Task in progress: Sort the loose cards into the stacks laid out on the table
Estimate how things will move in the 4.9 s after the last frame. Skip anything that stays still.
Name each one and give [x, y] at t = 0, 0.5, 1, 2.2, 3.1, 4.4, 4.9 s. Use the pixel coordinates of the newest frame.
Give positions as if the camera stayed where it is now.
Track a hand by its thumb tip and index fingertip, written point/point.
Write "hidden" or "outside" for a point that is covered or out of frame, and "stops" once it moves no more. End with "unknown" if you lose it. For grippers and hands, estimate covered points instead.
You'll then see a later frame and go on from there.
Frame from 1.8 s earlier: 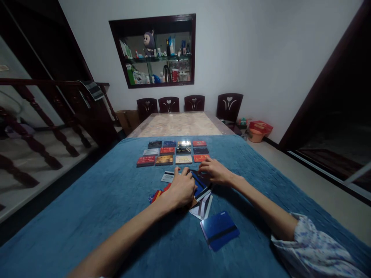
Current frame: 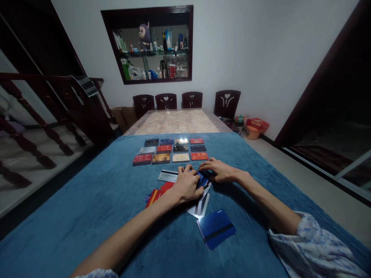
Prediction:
blue card with white text: [201, 178] [201, 176] [199, 173] [196, 167] [193, 167] [170, 147] [166, 142]
left hand: [203, 187]/[199, 185] [201, 183]/[197, 185] [192, 173]/[193, 178] [183, 173]/[191, 161] [187, 173]/[189, 162] [165, 154]/[167, 149] [160, 147]/[164, 144]
right hand: [212, 178]/[198, 174] [210, 177]/[200, 174] [206, 167]/[201, 170] [205, 171]/[196, 161] [203, 171]/[196, 159] [178, 154]/[177, 148] [173, 148]/[173, 142]

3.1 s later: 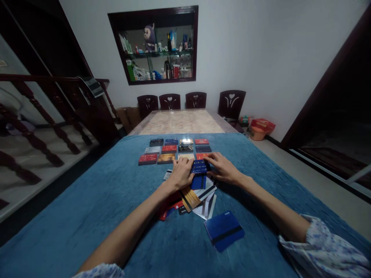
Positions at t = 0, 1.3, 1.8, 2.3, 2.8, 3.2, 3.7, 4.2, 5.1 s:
blue card with white text: [199, 167] [175, 147] [171, 142] stops
left hand: [192, 174]/[195, 162] [170, 154]/[172, 149] [165, 147]/[169, 143] [166, 145]/[168, 142] [166, 146]/[169, 143] [166, 146]/[168, 145] [164, 147]/[169, 145] [164, 147]/[169, 142] [167, 148]/[171, 149]
right hand: [209, 171]/[201, 159] [183, 154]/[182, 148] [178, 148]/[178, 142] [179, 145]/[177, 140] [178, 145]/[177, 142] [179, 145]/[178, 143] [180, 146]/[178, 143] stops

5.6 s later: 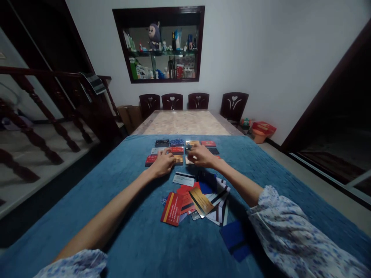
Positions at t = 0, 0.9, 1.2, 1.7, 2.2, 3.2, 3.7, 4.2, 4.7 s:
silver-white card with black stripe: [184, 179] [183, 178] [184, 179] [184, 178] [184, 176] [187, 172] [183, 174] stops
left hand: [174, 162]/[177, 164] [174, 183]/[182, 174] [176, 183]/[181, 176] [174, 175]/[177, 176] [173, 176]/[177, 174] [175, 172]/[178, 168] [175, 173]/[177, 175] [169, 176]/[172, 175] [169, 177]/[175, 170]
right hand: [192, 159]/[190, 161] [190, 188]/[189, 182] [191, 188]/[189, 181] [194, 177]/[189, 177] [195, 175]/[193, 177] [189, 168]/[186, 168] [188, 173]/[184, 170] [189, 171]/[186, 171] [189, 173]/[184, 169]

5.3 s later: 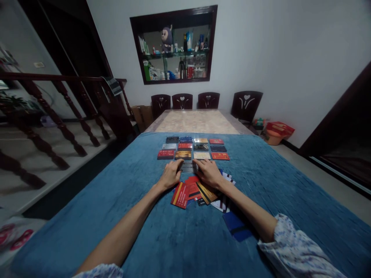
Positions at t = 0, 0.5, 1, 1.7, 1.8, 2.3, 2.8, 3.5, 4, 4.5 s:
silver-white card with black stripe: [188, 166] [188, 166] [188, 167] [185, 167] [183, 165] [173, 151] [167, 145] stops
left hand: [179, 172]/[184, 162] [180, 173]/[183, 161] [181, 174]/[183, 162] [177, 174]/[181, 164] [175, 172]/[179, 162] [167, 158]/[169, 152] [161, 150]/[163, 148] [163, 152]/[165, 151] [163, 152]/[165, 151] [160, 147]/[165, 144]
right hand: [198, 171]/[192, 161] [197, 172]/[194, 161] [197, 173]/[193, 162] [192, 173]/[191, 164] [190, 171]/[189, 163] [180, 158]/[179, 152] [174, 150]/[174, 148] [174, 151]/[174, 148] [175, 151]/[174, 148] [175, 149]/[173, 144]

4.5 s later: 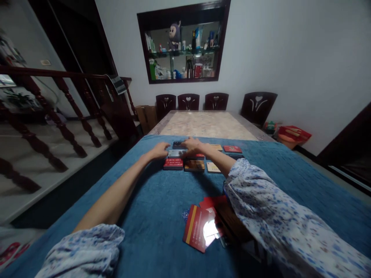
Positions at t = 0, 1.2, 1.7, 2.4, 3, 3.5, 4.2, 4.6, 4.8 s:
red card with yellow stripe: [197, 228] [197, 228] [197, 226] [194, 215] [190, 208] [187, 197] [186, 190] [190, 186] [193, 187]
left hand: [166, 153]/[171, 149] [184, 186]/[188, 188] [200, 230]/[190, 216] [188, 221]/[188, 212] [180, 212]/[183, 213] [174, 196]/[177, 203] [174, 191]/[180, 192] [179, 191]/[185, 190] [179, 186]/[184, 182]
right hand: [184, 156]/[181, 149] [206, 190]/[202, 189] [200, 215]/[191, 209] [201, 208]/[194, 198] [199, 204]/[192, 199] [197, 192]/[195, 192] [198, 185]/[196, 185] [196, 179]/[193, 178] [194, 180]/[190, 179]

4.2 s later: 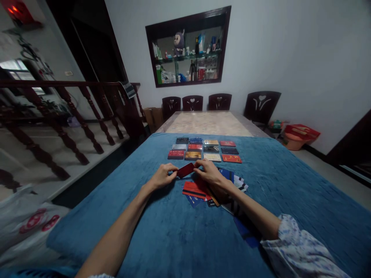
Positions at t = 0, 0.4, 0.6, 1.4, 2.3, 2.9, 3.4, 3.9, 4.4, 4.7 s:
red card with yellow stripe: [185, 171] [188, 168] [189, 168] [185, 169] [184, 170] [184, 169] [185, 168] [187, 166] [192, 155] [193, 150]
left hand: [176, 172]/[181, 174] [180, 173]/[184, 173] [180, 169]/[184, 167] [175, 170]/[179, 168] [175, 171]/[179, 167] [177, 175]/[180, 165] [178, 176]/[182, 162] [180, 171]/[184, 161] [184, 160]/[188, 153] [186, 155]/[190, 150]
right hand: [195, 169]/[193, 169] [193, 164]/[191, 163] [191, 164]/[188, 164] [192, 169]/[188, 168] [196, 170]/[190, 165] [194, 172]/[189, 163] [193, 174]/[190, 163] [194, 172]/[193, 162] [197, 160]/[198, 156] [199, 155]/[199, 152]

